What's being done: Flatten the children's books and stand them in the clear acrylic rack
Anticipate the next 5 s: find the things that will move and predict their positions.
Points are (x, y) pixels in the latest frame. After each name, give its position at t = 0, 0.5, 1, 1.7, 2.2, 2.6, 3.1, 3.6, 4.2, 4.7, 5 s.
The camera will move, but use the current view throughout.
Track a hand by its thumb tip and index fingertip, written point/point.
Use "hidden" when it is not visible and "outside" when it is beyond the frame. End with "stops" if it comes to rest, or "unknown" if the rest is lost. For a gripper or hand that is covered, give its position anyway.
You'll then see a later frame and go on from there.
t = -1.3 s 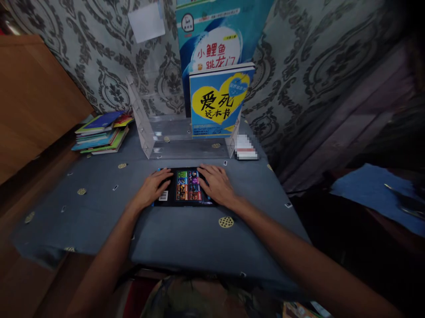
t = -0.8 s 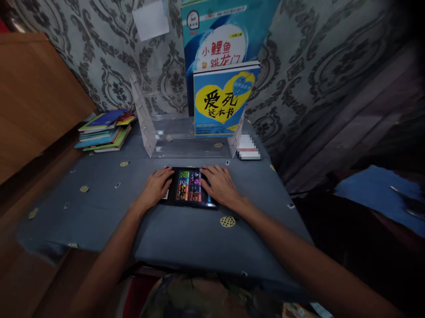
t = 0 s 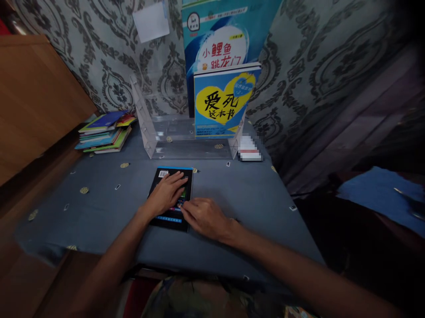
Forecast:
blue Earth book with black back cover: (171, 197) (171, 198) (171, 198) (170, 198) (171, 198) (171, 197) (172, 197) (171, 197) (170, 198) (173, 229) (174, 236)
left hand: (181, 188)/(188, 180) (181, 188)/(189, 178) (178, 182)/(181, 174) (170, 176)/(174, 169) (186, 180)/(194, 172) (178, 179)/(182, 170) (178, 178)/(182, 170) (177, 179)/(180, 169) (178, 179)/(180, 171) (182, 200)/(185, 191) (181, 205)/(185, 195)
right hand: (182, 208)/(185, 214) (185, 186)/(182, 183) (187, 187)/(187, 176) (187, 187)/(186, 171) (189, 188)/(188, 164) (188, 188)/(187, 174) (189, 199)/(184, 190) (180, 226)/(181, 213) (183, 235)/(180, 222) (195, 267)/(183, 259) (199, 274)/(187, 267)

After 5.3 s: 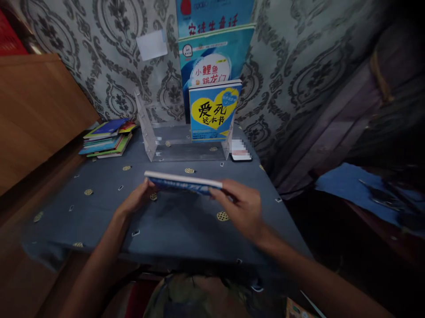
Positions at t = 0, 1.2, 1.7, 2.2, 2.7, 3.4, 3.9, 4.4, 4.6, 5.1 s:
blue Earth book with black back cover: (184, 185) (182, 192) (182, 191) (183, 192) (176, 188) (176, 184) stops
left hand: (150, 175)/(168, 187) (172, 172)/(181, 166) (172, 171)/(183, 163) (186, 172)/(188, 167) (197, 190)/(200, 175) (200, 185)/(205, 178) (201, 180)/(198, 182) (202, 182)/(199, 183) (197, 178)/(196, 179) (189, 173)/(187, 169)
right hand: (211, 188)/(205, 191) (199, 170)/(206, 177) (198, 175)/(195, 173) (209, 168)/(204, 170) (208, 168)/(203, 170) (210, 167)/(206, 174) (213, 165)/(209, 169) (207, 171)/(204, 175) (206, 173)/(203, 176) (200, 174)/(195, 173)

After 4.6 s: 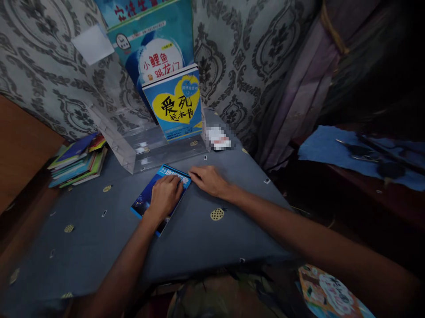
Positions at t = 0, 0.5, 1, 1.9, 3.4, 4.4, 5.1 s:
blue Earth book with black back cover: (161, 197) (160, 195) (166, 190) (165, 191) (166, 192) (162, 183) (162, 176)
left hand: (181, 182)/(181, 182) (172, 179)/(170, 174) (174, 183)/(174, 178) (181, 210)/(186, 203) (151, 184)/(149, 177) (141, 176)/(145, 172) (131, 173)/(147, 168)
right hand: (190, 174)/(187, 178) (184, 176)/(179, 176) (178, 173)/(173, 167) (180, 195)/(176, 183) (182, 217)/(176, 182) (185, 204)/(170, 172) (189, 186)/(173, 175)

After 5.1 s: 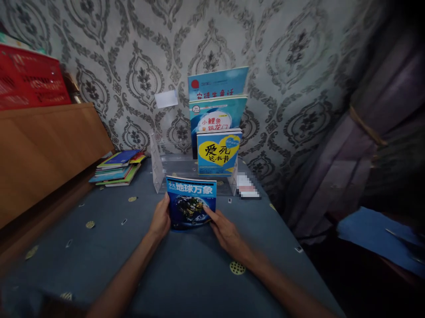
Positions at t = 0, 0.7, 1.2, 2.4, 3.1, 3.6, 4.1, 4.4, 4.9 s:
blue Earth book with black back cover: (191, 204) (187, 200) (196, 188) (218, 164) (215, 171) stops
left hand: (169, 192)/(179, 193) (169, 194)/(168, 207) (184, 184)/(184, 191) (203, 162)/(202, 171) (199, 174)/(199, 175) stops
right hand: (213, 223)/(203, 207) (212, 217)/(208, 202) (218, 206)/(214, 197) (236, 175)/(232, 168) (236, 174)/(240, 165) (234, 175)/(234, 167) (235, 175)/(237, 162) stops

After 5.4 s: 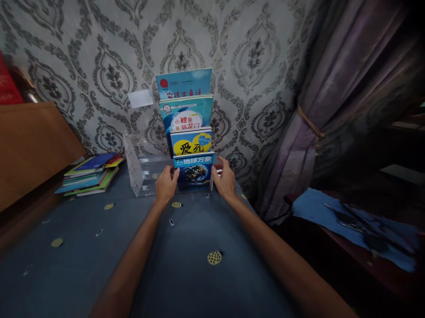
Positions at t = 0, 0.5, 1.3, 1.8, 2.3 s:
left hand: (177, 169)/(176, 171) (178, 169)/(176, 170) (122, 165)/(128, 165) (109, 169)/(107, 169) (107, 171)/(101, 169)
right hand: (213, 167)/(216, 157) (217, 163)/(220, 151) (162, 232)/(161, 233) stops

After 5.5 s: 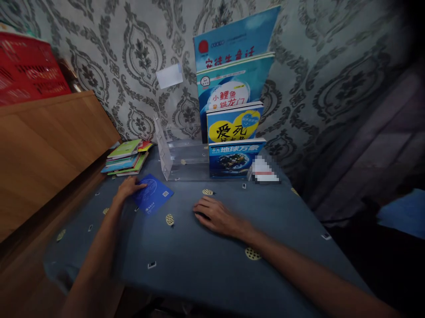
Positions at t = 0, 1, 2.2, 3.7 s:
thin royal-blue booklet: hidden (197, 205) (223, 208) (230, 211)
right hand: (196, 215)/(192, 215) (204, 227)/(200, 221) (213, 231)/(211, 214) (238, 206)/(237, 191)

